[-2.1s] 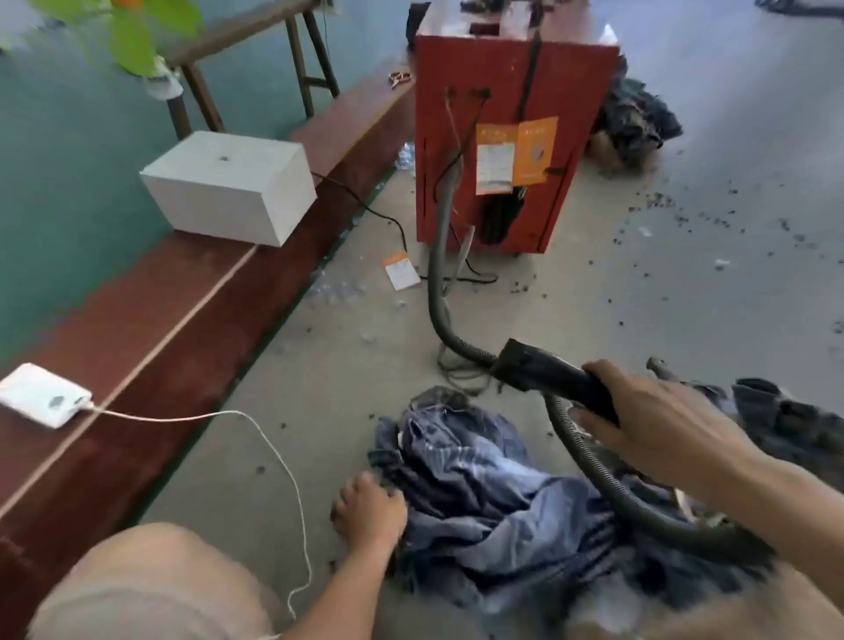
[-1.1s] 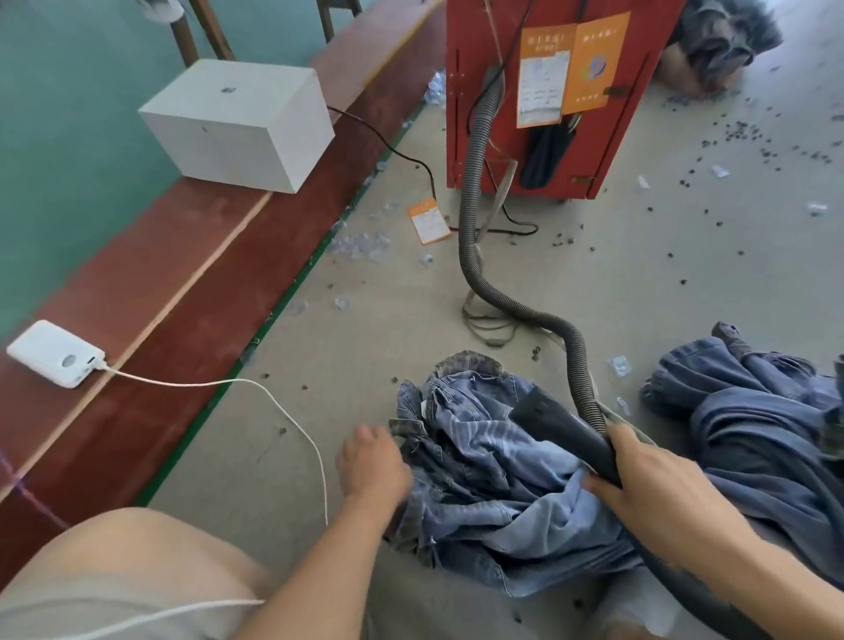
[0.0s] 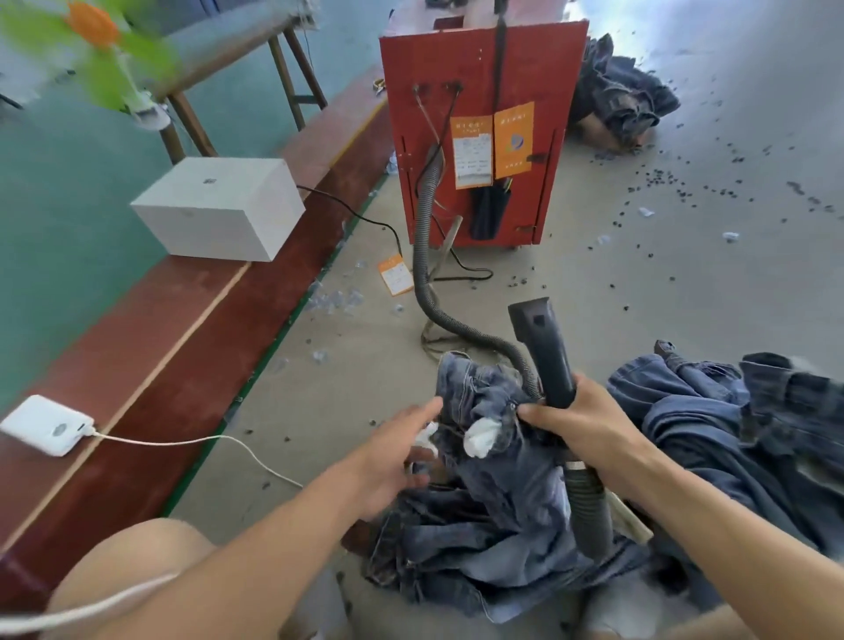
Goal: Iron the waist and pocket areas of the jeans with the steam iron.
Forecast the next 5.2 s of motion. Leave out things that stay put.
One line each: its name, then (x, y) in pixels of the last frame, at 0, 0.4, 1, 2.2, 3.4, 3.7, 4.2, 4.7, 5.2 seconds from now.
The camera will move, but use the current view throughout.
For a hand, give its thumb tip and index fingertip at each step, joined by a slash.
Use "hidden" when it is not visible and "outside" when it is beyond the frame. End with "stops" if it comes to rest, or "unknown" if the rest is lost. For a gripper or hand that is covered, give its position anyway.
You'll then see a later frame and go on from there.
black handheld steam iron with hose: (549, 359) (564, 344) (547, 375) (493, 422) (533, 432) (564, 352) (535, 437) (526, 447) (573, 409)
blue jeans with white pocket lining: (498, 442) (491, 439) (449, 424) (463, 441) (467, 422) (480, 423) (471, 417) (456, 418) (444, 437)
left hand: (446, 401)/(446, 408) (451, 372)/(467, 384) (420, 379)/(442, 379) (424, 371)/(466, 377) (422, 370)/(455, 362) (417, 370)/(451, 362) (425, 383)/(442, 379) (404, 369)/(430, 379) (389, 412)/(411, 412)
right hand: (515, 410)/(537, 400) (527, 390)/(550, 381) (552, 420)/(570, 376) (503, 450)/(518, 424) (541, 451)/(552, 436) (561, 378)/(589, 382) (550, 452)/(564, 436) (549, 463)/(550, 441) (582, 433)/(596, 414)

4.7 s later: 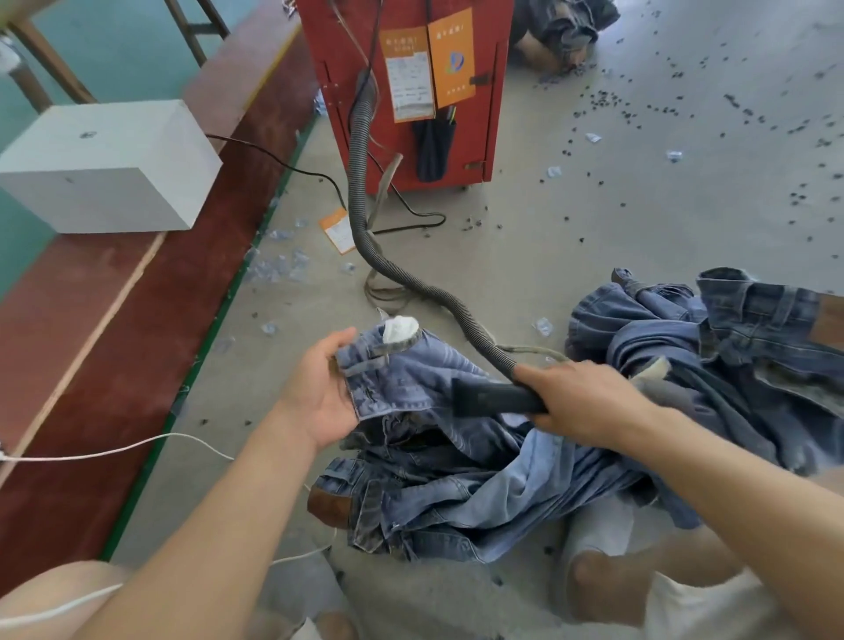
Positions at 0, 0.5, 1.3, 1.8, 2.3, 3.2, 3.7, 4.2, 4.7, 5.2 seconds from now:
black handheld steam iron with hose: (501, 397) (546, 351) (491, 395) (477, 370) (465, 390) (462, 415) (499, 351) (471, 347) (449, 369) (508, 320)
blue jeans with white pocket lining: (425, 385) (419, 420) (413, 416) (416, 426) (429, 438) (431, 405) (430, 425) (430, 427) (431, 438) (444, 446)
left hand: (361, 334)/(391, 341) (350, 384)/(375, 379) (354, 380)/(371, 366) (318, 334)/(404, 366) (336, 341)/(439, 365) (348, 332)/(444, 348) (412, 379)/(417, 366) (393, 391)/(430, 346) (350, 341)/(425, 334) (408, 369)/(453, 385)
right hand: (526, 409)/(526, 388) (558, 374)/(570, 353) (516, 404)/(509, 384) (497, 396)/(497, 376) (479, 417)/(484, 391) (480, 438)/(490, 411) (513, 384)/(522, 362) (480, 384)/(498, 364) (461, 402)/(476, 383) (513, 354)/(525, 336)

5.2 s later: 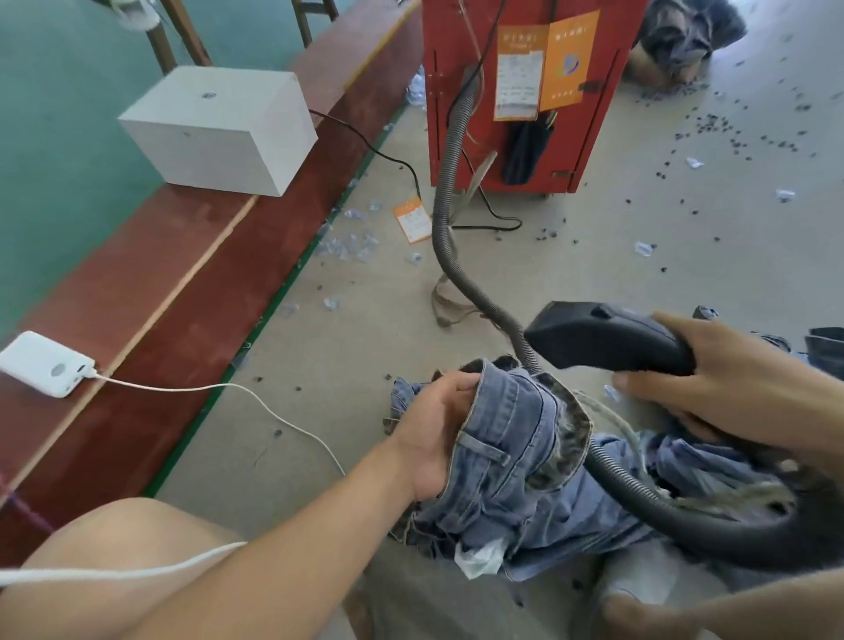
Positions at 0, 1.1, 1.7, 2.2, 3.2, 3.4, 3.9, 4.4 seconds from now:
black handheld steam iron with hose: (612, 340) (603, 354) (556, 378) (568, 384) (580, 399) (581, 351) (615, 365) (604, 380)
blue jeans with white pocket lining: (512, 455) (509, 472) (506, 484) (501, 482) (501, 508) (498, 487) (489, 476) (486, 478)
left hand: (488, 371)/(529, 396) (481, 463)/(533, 387) (485, 461)/(526, 375) (480, 428)/(521, 389) (494, 477)/(533, 414) (488, 461)/(519, 401) (470, 437)/(498, 390) (471, 434)/(504, 398)
right hand: (613, 377)/(628, 361) (608, 389)/(612, 374) (563, 412)/(568, 395) (580, 413)/(587, 396) (599, 427)/(600, 404) (587, 386)/(598, 369) (617, 392)/(625, 383) (597, 406)/(598, 398)

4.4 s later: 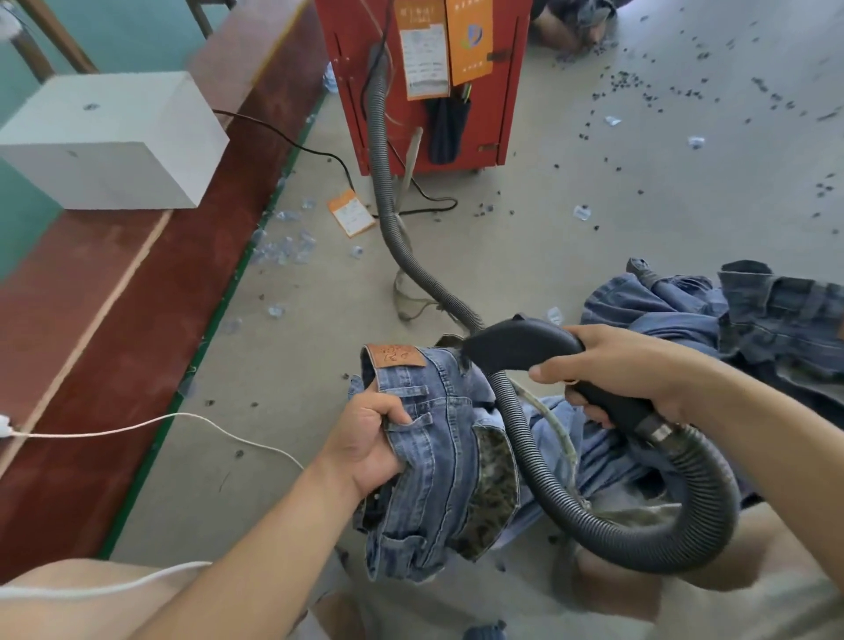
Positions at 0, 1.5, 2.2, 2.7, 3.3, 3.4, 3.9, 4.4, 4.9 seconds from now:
black handheld steam iron with hose: (534, 347) (580, 353) (492, 377) (495, 371) (496, 359) (511, 313) (510, 371) (510, 323) (547, 353)
blue jeans with white pocket lining: (438, 462) (477, 473) (468, 479) (455, 474) (442, 465) (446, 451) (424, 419) (415, 412) (427, 368)
left hand: (416, 423)/(448, 380) (447, 488)/(479, 465) (431, 474)/(489, 458) (421, 454)/(478, 436) (415, 443)/(468, 420) (417, 439)/(466, 399) (378, 354)/(431, 375) (371, 350)/(409, 371) (364, 314)/(398, 320)
right hand: (530, 374)/(532, 366) (587, 384)/(581, 375) (512, 401)/(512, 386) (514, 396)/(512, 380) (512, 387)/(517, 372) (521, 350)/(530, 333) (527, 397)/(530, 377) (520, 353)/(536, 337) (560, 380)/(566, 360)

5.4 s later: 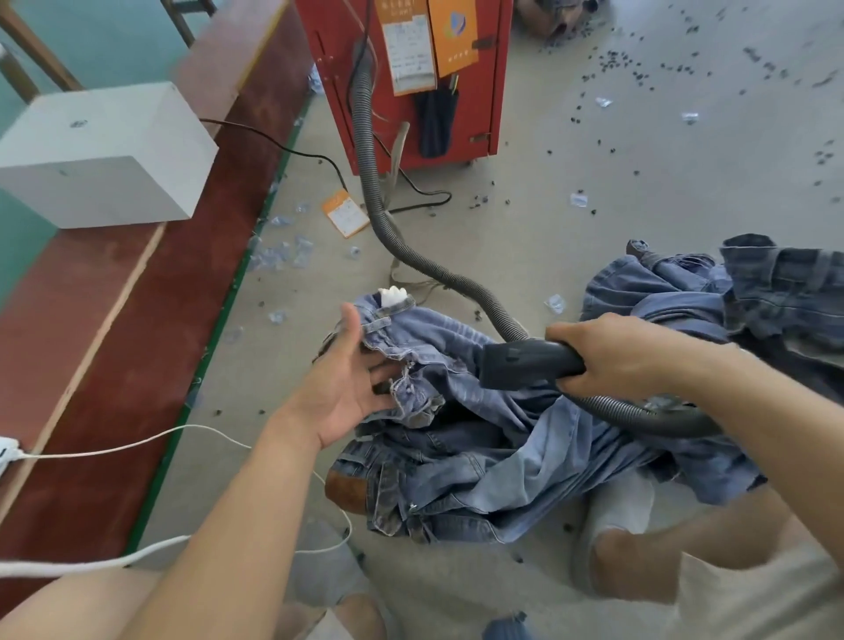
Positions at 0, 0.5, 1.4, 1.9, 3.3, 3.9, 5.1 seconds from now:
black handheld steam iron with hose: (531, 363) (493, 326) (505, 280) (479, 320) (502, 351) (490, 346) (482, 322)
blue jeans with white pocket lining: (433, 363) (435, 382) (444, 381) (454, 389) (442, 399) (452, 394) (469, 391)
left hand: (368, 308)/(408, 323) (382, 336)/(417, 326) (412, 334)/(444, 329) (421, 324)/(443, 325) (433, 332)/(444, 339) (403, 310)/(460, 322) (414, 318)/(475, 330)
right hand: (560, 382)/(558, 365) (512, 354)/(518, 330) (509, 322)/(531, 300) (496, 345)/(523, 332) (524, 386)/(521, 358) (513, 371)/(512, 347) (496, 349)/(510, 334)

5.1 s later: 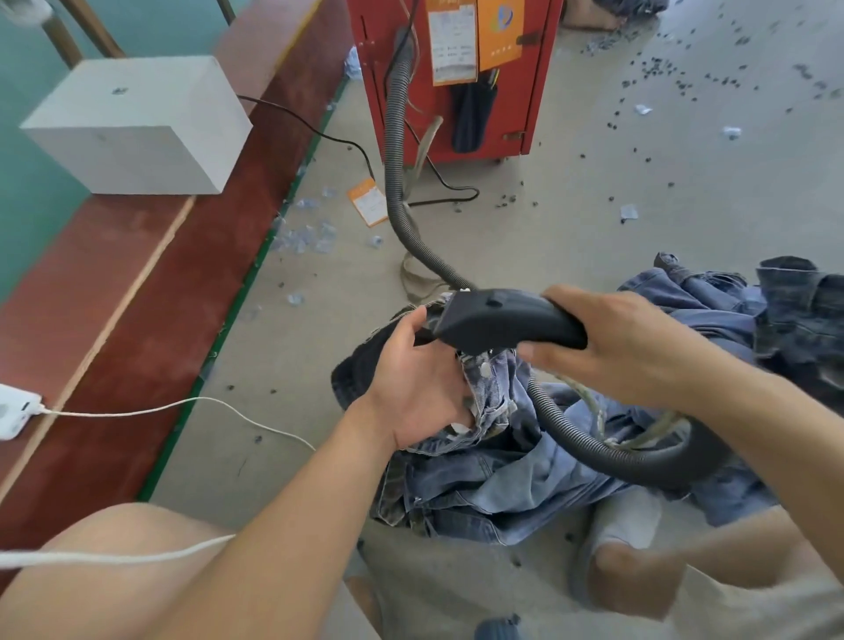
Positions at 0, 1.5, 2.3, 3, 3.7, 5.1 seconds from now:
black handheld steam iron with hose: (512, 321) (530, 331) (509, 336) (531, 338) (525, 283) (551, 320)
blue jeans with white pocket lining: (488, 389) (487, 391) (443, 391) (475, 389) (449, 367) (419, 377)
left hand: (440, 311)/(499, 329) (409, 306)/(469, 315) (425, 333)/(439, 332) (435, 329)/(478, 315) (542, 390)/(555, 358) (507, 352)/(508, 354)
right hand: (525, 350)/(539, 336) (535, 354)/(554, 338) (523, 360)/(521, 332) (543, 362)/(538, 338) (503, 332)/(550, 324) (548, 341)/(565, 332)

